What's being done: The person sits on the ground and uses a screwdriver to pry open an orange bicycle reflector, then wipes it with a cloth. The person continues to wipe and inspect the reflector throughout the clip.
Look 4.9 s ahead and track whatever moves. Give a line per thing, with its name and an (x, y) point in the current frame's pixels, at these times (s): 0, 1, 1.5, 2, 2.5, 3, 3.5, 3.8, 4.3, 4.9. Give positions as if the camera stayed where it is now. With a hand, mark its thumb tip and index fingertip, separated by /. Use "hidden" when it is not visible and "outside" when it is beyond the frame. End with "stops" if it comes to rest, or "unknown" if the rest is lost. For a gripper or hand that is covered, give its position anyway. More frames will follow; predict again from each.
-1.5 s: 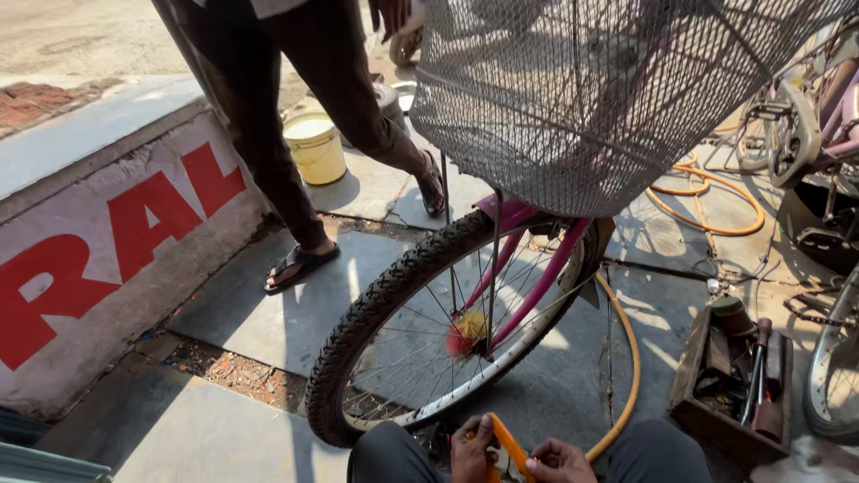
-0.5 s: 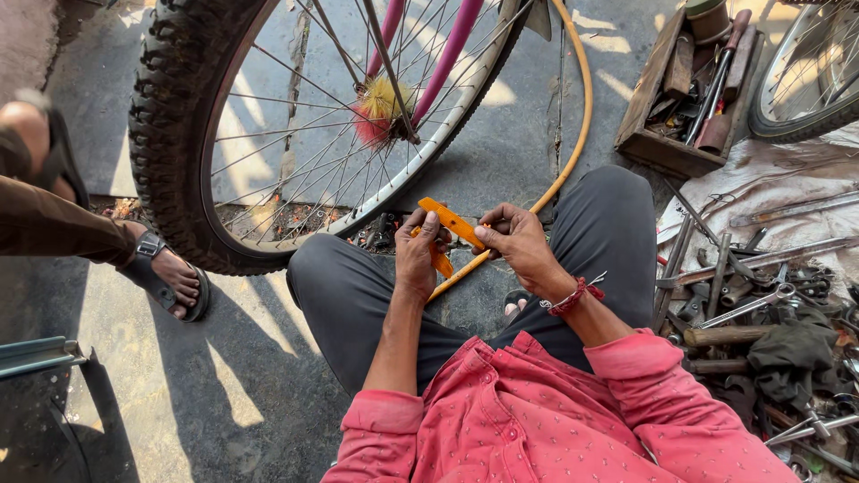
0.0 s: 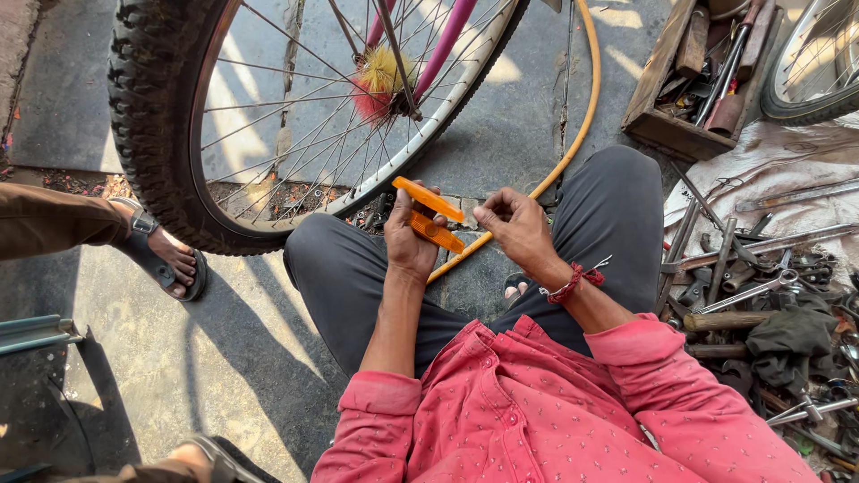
orange bicycle reflector: (428, 199) (453, 212) (448, 211) (444, 211) (443, 209) (439, 209) (439, 212) (438, 213) (439, 210) (369, 231)
orange bicycle reflector: (436, 232) (423, 211) (415, 217) (437, 243) (427, 240) (431, 236) (423, 234) (422, 232) (418, 237) (366, 248)
left hand: (398, 191)/(419, 186) (457, 208)/(431, 183) (442, 215)/(425, 184) (444, 214)/(440, 197) (438, 228)/(436, 196) (440, 212)/(433, 197) (438, 217)/(430, 198) (439, 221)/(430, 197) (436, 219)/(423, 194) (351, 208)/(360, 208)
right hand: (472, 215)/(478, 216) (472, 227)/(478, 220) (471, 226)/(478, 218) (464, 231)/(470, 226) (469, 228)/(474, 219) (461, 233)/(467, 226) (461, 234)/(468, 227) (461, 235)/(468, 228) (462, 230)/(468, 223) (545, 204)/(547, 196)

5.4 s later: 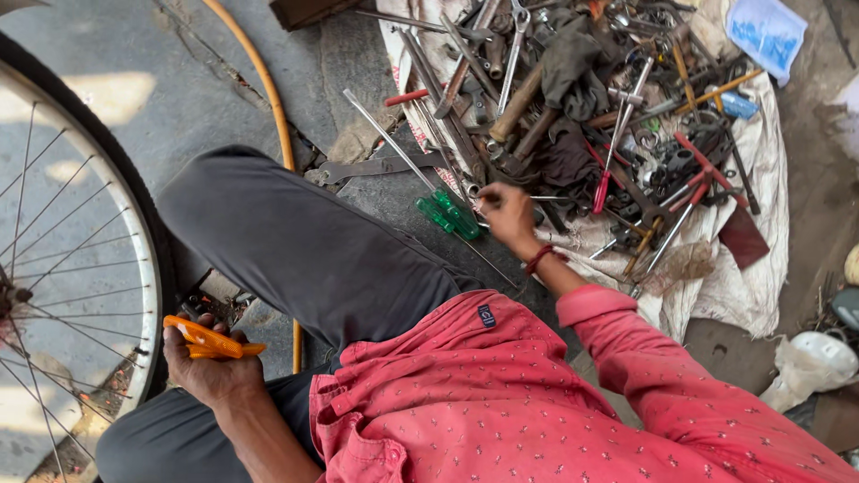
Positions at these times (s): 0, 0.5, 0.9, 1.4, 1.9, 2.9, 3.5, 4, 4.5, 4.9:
orange bicycle reflector: (205, 335) (191, 332) (214, 322) (265, 252) (224, 274) (206, 309) (214, 302) (224, 296) (230, 289) (228, 286)
orange bicycle reflector: (223, 352) (212, 346) (228, 339) (277, 281) (238, 303) (182, 320) (194, 314) (205, 305) (210, 299) (213, 295)
red-handled screwdriver: (607, 169) (607, 169) (607, 169) (666, 251) (554, 277) outside outside outside outside outside
left hand: (165, 335)/(182, 320) (147, 329)/(176, 319) (185, 310)/(199, 301) (272, 275)/(255, 234) (196, 279)/(208, 237) (196, 301)/(172, 266) (202, 293)/(190, 260) (208, 283)/(200, 254) (211, 278)/(206, 253) (215, 274)/(213, 253)
right hand: (480, 201)/(479, 194) (471, 231)/(472, 224) (573, 200)/(570, 192) (673, 205)/(698, 198) unknown

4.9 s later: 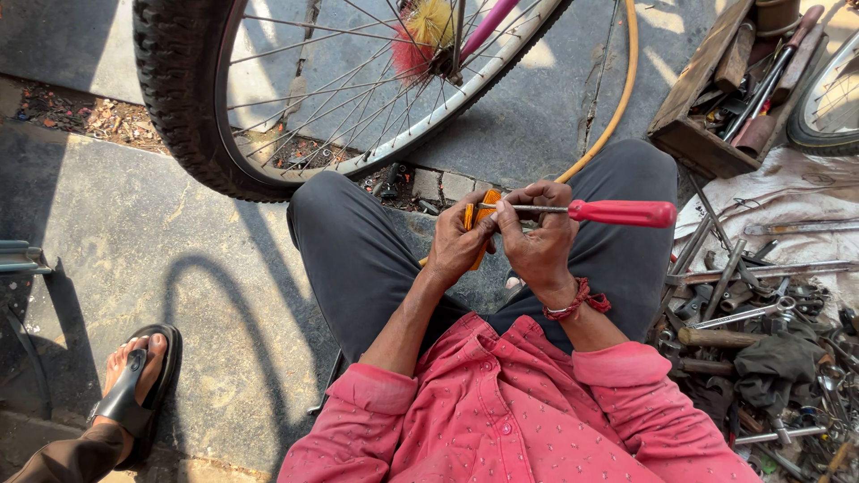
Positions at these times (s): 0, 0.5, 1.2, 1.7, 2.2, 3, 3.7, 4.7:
orange bicycle reflector: (485, 225) (483, 227) (482, 231) (484, 233) (483, 233) (478, 231) (481, 235) (431, 240)
orange bicycle reflector: (468, 219) (468, 220) (464, 221) (467, 221) (464, 222) (455, 218) (460, 222) (406, 226)
red-handled screwdriver: (574, 211) (577, 220) (608, 193) (608, 195) (603, 197) (645, 221) (617, 213) (771, 279)
left hand: (498, 214)/(497, 196) (497, 213)/(495, 195) (498, 218)/(500, 198) (501, 219)/(502, 201) (501, 217)/(503, 201) (492, 216)/(502, 196) (496, 219)/(506, 203) (437, 215)/(444, 204)
right hand: (505, 206)/(533, 192) (502, 209)/(528, 192) (510, 198)/(541, 180) (513, 198)/(541, 182) (512, 202)/(538, 185) (540, 199)/(570, 194) (519, 203)/(543, 202) (665, 225)/(697, 225)

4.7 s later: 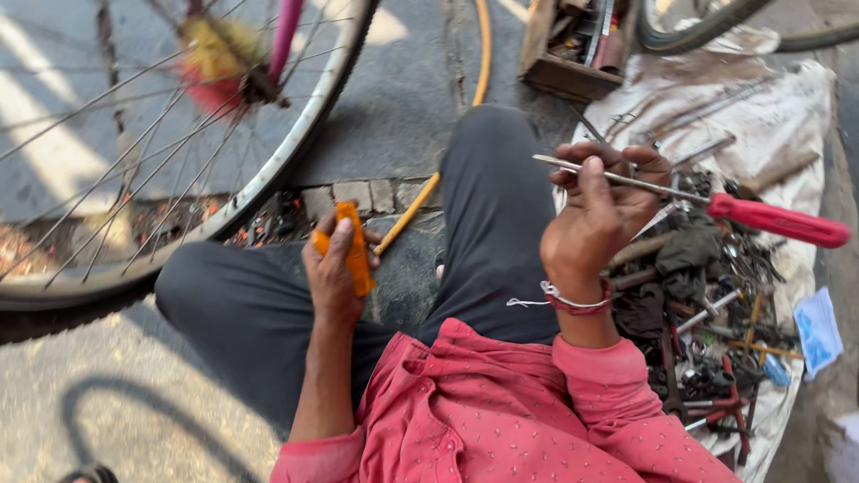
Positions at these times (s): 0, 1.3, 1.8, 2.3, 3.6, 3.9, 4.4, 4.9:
orange bicycle reflector: (354, 248) (385, 214) (381, 209) (389, 206) (388, 204) (374, 204) (389, 190) (393, 202)
orange bicycle reflector: (322, 243) (356, 205) (351, 208) (370, 210) (357, 210) (343, 210) (367, 211) (364, 207)
dark olive cloth: (689, 250) hidden (432, 119) (401, 190) (420, 186) (420, 178) (415, 183) (434, 177)
left hand: (349, 222)/(357, 203) (381, 208)/(390, 168) (381, 197)/(387, 168) (397, 199)/(396, 197) (391, 199)/(392, 174) (375, 194)/(378, 164) (399, 195)/(394, 169) (398, 196)/(398, 170)

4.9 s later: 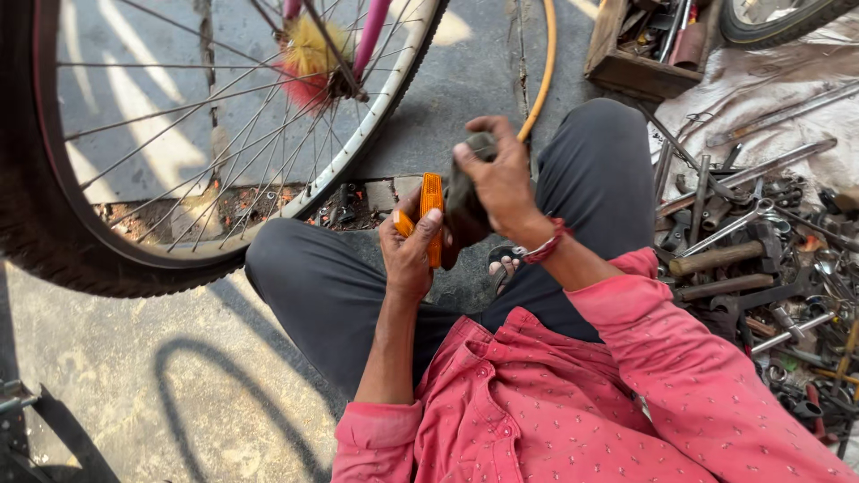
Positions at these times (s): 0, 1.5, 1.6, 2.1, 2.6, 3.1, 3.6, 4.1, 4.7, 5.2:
orange bicycle reflector: (432, 219) (400, 214) (396, 211) (402, 215) (388, 220) (383, 216) (368, 214) (379, 218) stops
orange bicycle reflector: (404, 224) hidden hidden hidden (413, 251) (417, 247) (407, 242) (412, 247) stops
dark olive cloth: (470, 195) (441, 243) (439, 241) (442, 240) (464, 256) (455, 226) (437, 218) (437, 218) (444, 215) (427, 198)
left hand: (437, 213)/(436, 188) (376, 198)/(401, 188) (372, 197)/(399, 187) (382, 199)/(408, 192) (364, 201)/(394, 191) (356, 196)/(376, 170) (336, 197)/(352, 167) (347, 196)/(365, 169) (349, 196)/(369, 168) (355, 194)/(367, 166)
right hand: (460, 148)/(470, 130) (417, 254)/(419, 239) (416, 250)/(418, 235) (424, 261)/(417, 246) (445, 257)/(434, 241) (460, 221)/(473, 217) (465, 184)/(468, 173) (473, 215)/(488, 191) (470, 215)/(481, 204) (474, 179)/(485, 181)

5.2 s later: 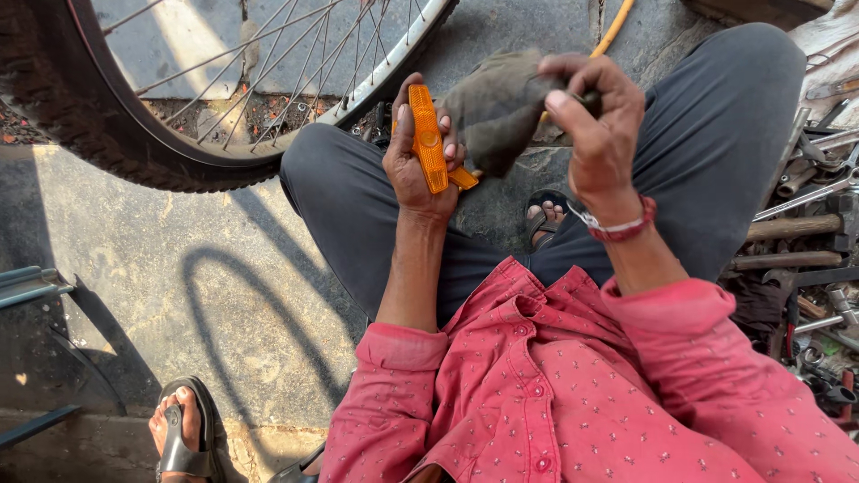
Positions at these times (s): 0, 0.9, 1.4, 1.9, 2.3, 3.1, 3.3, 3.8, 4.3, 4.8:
orange bicycle reflector: (428, 138) (449, 135) (427, 136) (447, 137) (450, 135) (444, 145) (445, 145) (442, 148) (441, 147) (461, 145)
orange bicycle reflector: (462, 176) (466, 176) (456, 171) (417, 127) (421, 124) (414, 135) (414, 134) (411, 135) (421, 136) (431, 136)
dark olive cloth: (499, 110) (492, 189) (488, 194) (480, 195) (478, 199) (478, 204) (477, 202) (474, 208) (472, 200) (489, 189)
left hand: (397, 108)/(414, 76) (428, 104)/(440, 77) (397, 109)/(415, 77) (427, 107)/(442, 77) (436, 108)/(447, 77) (421, 116)/(438, 89) (421, 117)/(438, 91) (422, 119)/(439, 95) (417, 115)/(440, 86) (446, 120)/(463, 98)
right hand: (542, 100)/(554, 104) (488, 146)/(484, 155) (480, 172)/(472, 168) (459, 182)/(462, 172) (459, 175)/(460, 167) (454, 184)/(455, 178) (455, 188)/(456, 185) (452, 200)/(454, 200) (463, 196)/(463, 187) (462, 184)/(462, 175)

